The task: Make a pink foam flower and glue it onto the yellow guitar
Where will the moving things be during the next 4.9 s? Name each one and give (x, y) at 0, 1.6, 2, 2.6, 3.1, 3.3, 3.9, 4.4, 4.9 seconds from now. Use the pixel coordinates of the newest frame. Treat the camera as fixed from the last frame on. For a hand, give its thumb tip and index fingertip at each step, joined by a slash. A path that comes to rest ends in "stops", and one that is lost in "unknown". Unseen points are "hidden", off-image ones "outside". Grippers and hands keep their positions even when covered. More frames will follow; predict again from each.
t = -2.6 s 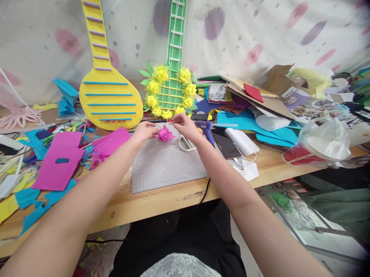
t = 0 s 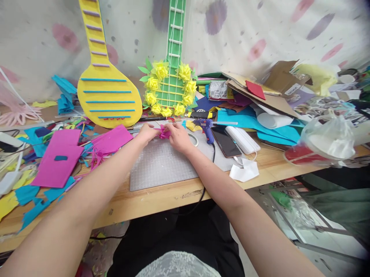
pink foam flower: (164, 133) (167, 133) (169, 133) (172, 135) (164, 128) (161, 126) (160, 135) (162, 135) (158, 129)
pink foam petal: hidden hidden (143, 135) (144, 134) (144, 134) (144, 132) (142, 128) (147, 131) (149, 118)
left hand: (164, 133)/(155, 127) (160, 127)/(157, 119) (142, 121)/(138, 118) (142, 136)/(141, 130) (143, 136)/(142, 128) (144, 134)/(143, 132) (139, 129)/(140, 128) (149, 132)/(146, 131) (149, 119)/(148, 119)
right hand: (171, 135)/(162, 127) (175, 137)/(165, 125) (177, 136)/(173, 121) (176, 133)/(176, 119) (167, 127)/(172, 119) (163, 125)/(169, 118) (164, 123)/(168, 121) (168, 130)/(170, 125) (172, 117)/(166, 123)

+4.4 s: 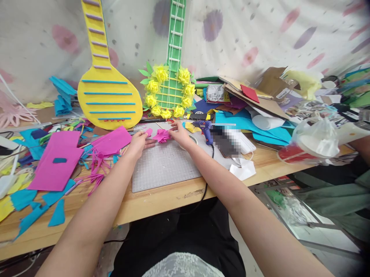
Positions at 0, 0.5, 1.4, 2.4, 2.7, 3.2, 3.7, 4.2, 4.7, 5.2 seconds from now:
blue hot glue gun: (205, 128) (205, 128) hidden (213, 118) (183, 128) (181, 133) (181, 133) (181, 132) (192, 126) (205, 126)
pink foam petal: (149, 132) (149, 119) (149, 131) (150, 138) (150, 138) (150, 138) (151, 138) (152, 138) (152, 138) (147, 134)
left hand: (149, 133)/(147, 133) (150, 120)/(148, 121) (147, 131)/(147, 131) (157, 135)/(155, 136) (156, 135)/(155, 135) (155, 135)/(154, 135) (156, 135)/(155, 135) (158, 136)/(157, 136) (158, 136)/(157, 136) (150, 131)/(148, 133)
right hand: (168, 131)/(170, 126) (172, 119)/(166, 124) unknown

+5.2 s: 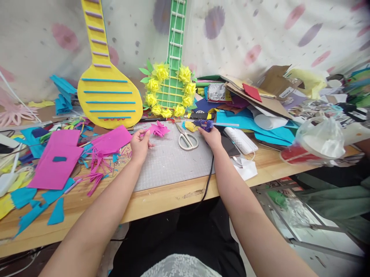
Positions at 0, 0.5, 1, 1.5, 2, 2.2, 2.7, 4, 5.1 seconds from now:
pink foam petal: (147, 133) (149, 133) (147, 130) (148, 124) (150, 127) (152, 130) (154, 132) hidden hidden
left hand: (150, 130)/(148, 132) (153, 129)/(151, 129) (150, 128)/(146, 127) (147, 122)/(144, 123) (149, 125)/(146, 125) (152, 127)/(149, 127) (155, 129)/(152, 129) (152, 123)/(151, 128) unknown
right hand: (198, 127)/(203, 130) (199, 141)/(210, 140) (175, 134)/(183, 134) (163, 124)/(164, 121) (162, 131)/(166, 128) (163, 130)/(169, 126) (172, 132)/(170, 122) (163, 134)/(157, 127) (164, 136)/(157, 126)

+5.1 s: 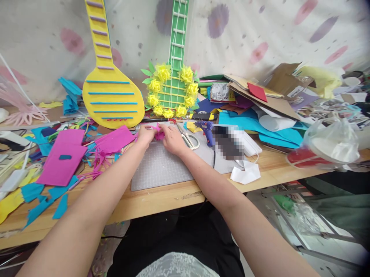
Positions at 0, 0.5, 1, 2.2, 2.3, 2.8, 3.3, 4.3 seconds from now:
pink foam petal: hidden hidden hidden (140, 136) (140, 136) (141, 132) (141, 124) (154, 133)
right hand: (165, 136)/(158, 126) (164, 136)/(157, 125) (165, 137)/(158, 125) (185, 125)/(186, 124) (185, 125)/(186, 124) (182, 127)/(181, 125) (183, 127)/(182, 125) (165, 128)/(168, 124)

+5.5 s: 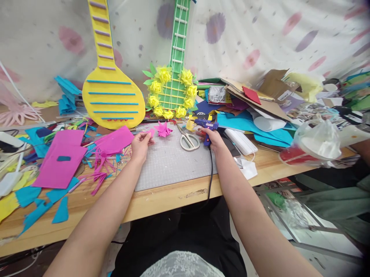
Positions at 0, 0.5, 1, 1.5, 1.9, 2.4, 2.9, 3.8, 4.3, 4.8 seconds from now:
blue hot glue gun: (208, 125) (200, 123) (198, 122) (184, 128) (181, 134) (181, 134) (180, 134) (184, 132) (182, 134) (201, 125)
pink foam petal: (151, 133) (152, 134) (152, 134) (156, 136) (157, 137) (157, 136) (158, 136) (159, 137) (158, 136) (154, 135)
left hand: (152, 132)/(149, 134) (154, 133)/(151, 135) (155, 133)/(151, 136) (157, 136)/(155, 137) (157, 136)/(155, 137) (157, 137)/(155, 137) (159, 137)/(156, 138) (160, 137)/(157, 139) (160, 136)/(157, 138) (155, 134)/(153, 135)
right hand: (200, 129)/(201, 128) (192, 129)/(194, 128) (192, 127)/(192, 124) (178, 133)/(181, 136) (176, 139)/(176, 136) (175, 140)/(176, 137) (175, 139)/(175, 136) (178, 138)/(181, 140) (176, 140)/(176, 138) (194, 128)/(194, 129)

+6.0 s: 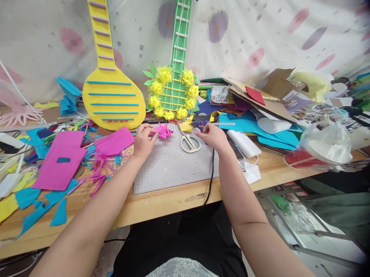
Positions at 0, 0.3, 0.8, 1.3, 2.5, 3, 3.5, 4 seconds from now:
right hand: (196, 133)/(205, 134) (190, 130)/(195, 134) (190, 132)/(194, 137) (190, 132)/(194, 137) (166, 130)/(161, 128) (165, 130)/(161, 128) (166, 130)/(162, 128) (185, 128)/(176, 118)

